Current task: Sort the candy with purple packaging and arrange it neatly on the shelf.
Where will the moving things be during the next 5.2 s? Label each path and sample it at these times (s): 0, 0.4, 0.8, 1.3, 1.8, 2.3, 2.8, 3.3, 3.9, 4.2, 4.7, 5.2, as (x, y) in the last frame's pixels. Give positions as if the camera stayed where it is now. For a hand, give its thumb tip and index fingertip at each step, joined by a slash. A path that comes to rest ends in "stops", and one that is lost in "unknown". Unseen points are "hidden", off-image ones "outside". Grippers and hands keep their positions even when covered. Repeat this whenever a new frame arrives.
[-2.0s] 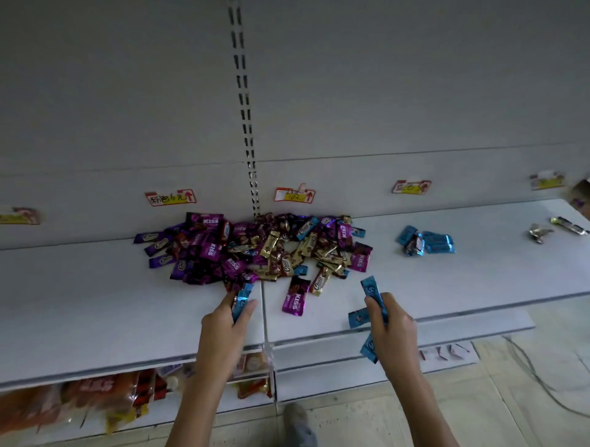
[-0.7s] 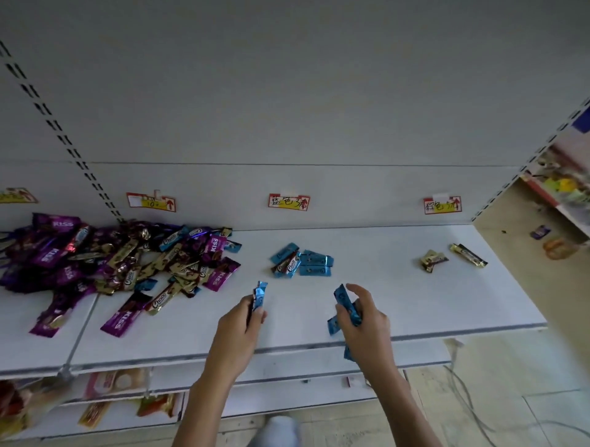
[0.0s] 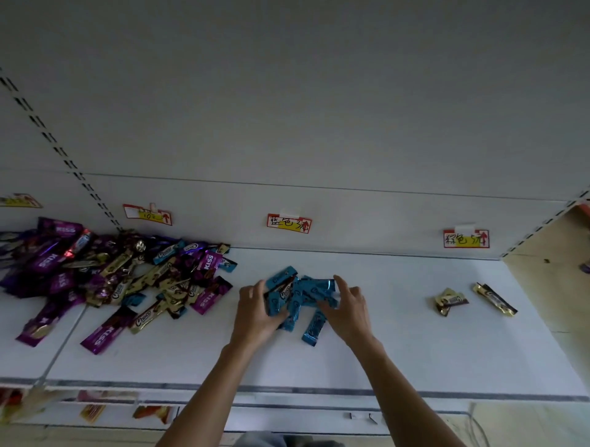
bunch of blue candy bars: (276, 299) (292, 306) hidden hidden hidden hidden hidden hidden hidden hidden hidden hidden
bunch of gold chocolate bars: hidden hidden hidden hidden hidden hidden hidden (102, 281) (70, 289) (64, 303) (80, 311) (74, 295)
bunch of gold chocolate bars: hidden hidden hidden hidden hidden hidden (154, 275) (149, 274) (133, 280) (136, 284) (129, 286) (141, 289)
left hand: (290, 312)/(268, 282) (290, 311)/(275, 284) (163, 339)/(151, 318) outside (53, 328)/(56, 307) (116, 294)/(120, 271) (128, 289)/(131, 273) (105, 281)/(112, 271) (66, 281)/(74, 270) (66, 293)/(74, 280) (94, 327)/(73, 304) (70, 299)/(71, 290)
right hand: (319, 299)/(333, 274) (316, 301)/(321, 276) (257, 301)/(255, 281) (89, 332)/(87, 304) (111, 318)/(119, 291) (136, 289)/(147, 262) (144, 278)/(166, 261) (138, 271)/(165, 269) (130, 276)/(132, 283) (131, 282)/(133, 288) (128, 292)/(126, 294) (139, 296)/(140, 297)

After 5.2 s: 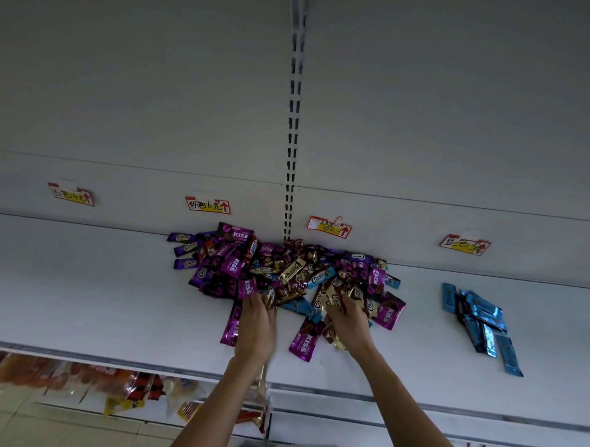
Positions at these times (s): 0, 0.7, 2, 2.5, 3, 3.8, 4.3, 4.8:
bunch of gold chocolate bars: (268, 300) (287, 292) (304, 367) outside outside outside outside outside
bunch of gold chocolate bars: (330, 300) (344, 309) (417, 439) outside outside outside outside outside
left hand: (269, 303)/(261, 294) (301, 299)/(271, 278) (310, 370)/(323, 342) outside outside outside outside outside
right hand: (331, 306)/(328, 307) (338, 312)/(336, 304) (394, 418)/(402, 393) outside outside outside outside outside

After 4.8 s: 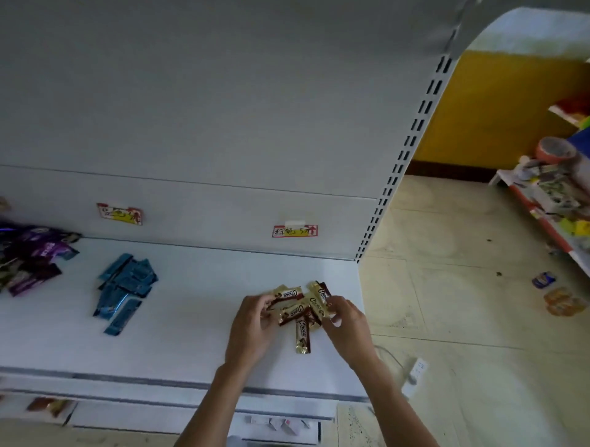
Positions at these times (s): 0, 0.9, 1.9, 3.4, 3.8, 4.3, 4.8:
left hand: (276, 315)/(275, 298) outside outside outside outside outside outside
right hand: (324, 318)/(324, 301) outside outside outside outside outside outside

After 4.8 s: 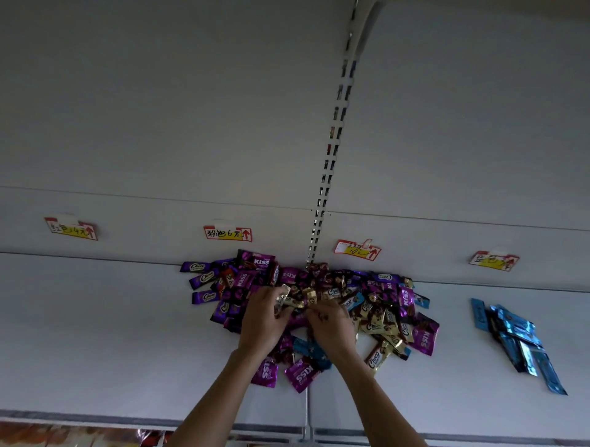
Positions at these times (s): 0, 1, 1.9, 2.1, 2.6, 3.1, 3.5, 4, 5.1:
bunch of gold chocolate bars: (284, 300) (286, 303) (336, 311) (355, 326) (372, 348) (349, 327) (307, 353) (326, 375) outside
bunch of gold chocolate bars: (318, 302) (334, 299) (372, 327) (402, 343) (397, 337) (401, 334) (415, 354) (478, 434) outside
left hand: (291, 306)/(287, 288) (289, 307)/(282, 278) (339, 318)/(338, 319) (362, 333)/(355, 320) (387, 358)/(370, 329) (371, 343)/(364, 336) (317, 349)/(325, 337) (344, 377)/(348, 366) outside
right hand: (310, 307)/(306, 304) (332, 300)/(343, 296) (380, 343)/(372, 319) (402, 344)/(396, 335) (393, 341)/(396, 330) (393, 340)/(394, 340) (401, 360)/(393, 363) (455, 427)/(454, 426) outside

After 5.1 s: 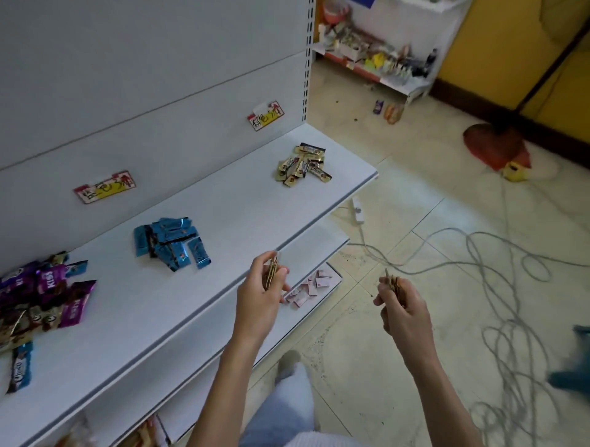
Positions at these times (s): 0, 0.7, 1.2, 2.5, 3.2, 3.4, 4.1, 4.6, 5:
bunch of gold chocolate bars: (270, 273) (293, 179) (306, 172) hidden hidden hidden hidden hidden hidden
bunch of gold chocolate bars: (394, 287) (372, 161) (331, 157) hidden hidden hidden hidden hidden hidden
left hand: (282, 267)/(283, 253) (301, 179)/(294, 166) (314, 174)/(303, 155) outside unknown
right hand: (380, 285)/(375, 286) (362, 164)/(364, 164) (330, 159)/(328, 156) outside outside outside outside outside outside/(10, 371)

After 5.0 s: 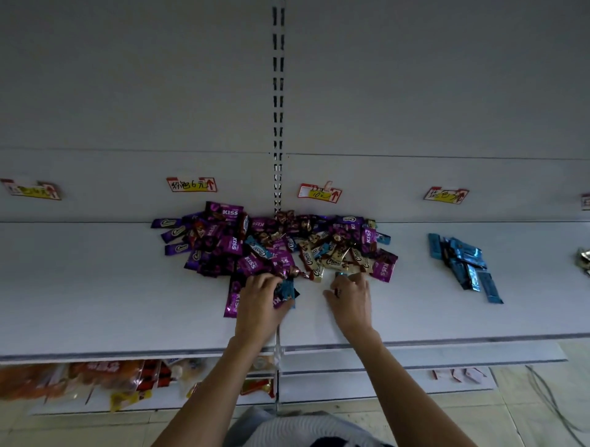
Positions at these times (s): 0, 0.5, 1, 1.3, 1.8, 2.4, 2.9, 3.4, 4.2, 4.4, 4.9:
bunch of blue candy bars: (286, 290) (277, 275) (265, 254) (249, 241) (228, 231) (260, 244) (254, 239) (250, 232) (240, 237) (240, 233) (235, 227)
bunch of blue candy bars: (339, 279) (328, 254) (320, 257) (304, 242) (297, 234) (302, 238) (298, 240) (295, 240) (296, 241) (296, 236) (330, 262)
left hand: (291, 303)/(280, 282) (284, 276)/(271, 266) (264, 262)/(261, 259) (246, 244)/(249, 236) (238, 239)/(237, 232) (271, 243)/(251, 243) (259, 251)/(250, 229) (247, 234)/(248, 232) (245, 241)/(241, 253) (245, 240)/(245, 246) (234, 230)/(236, 240)
right hand: (328, 290)/(334, 285) (334, 262)/(330, 265) (313, 259)/(317, 254) (312, 242)/(309, 252) (299, 242)/(298, 234) (293, 241)/(309, 244) (291, 246)/(302, 244) (296, 246)/(300, 244) (293, 242)/(296, 235) (289, 242)/(289, 227) (291, 231)/(284, 226)

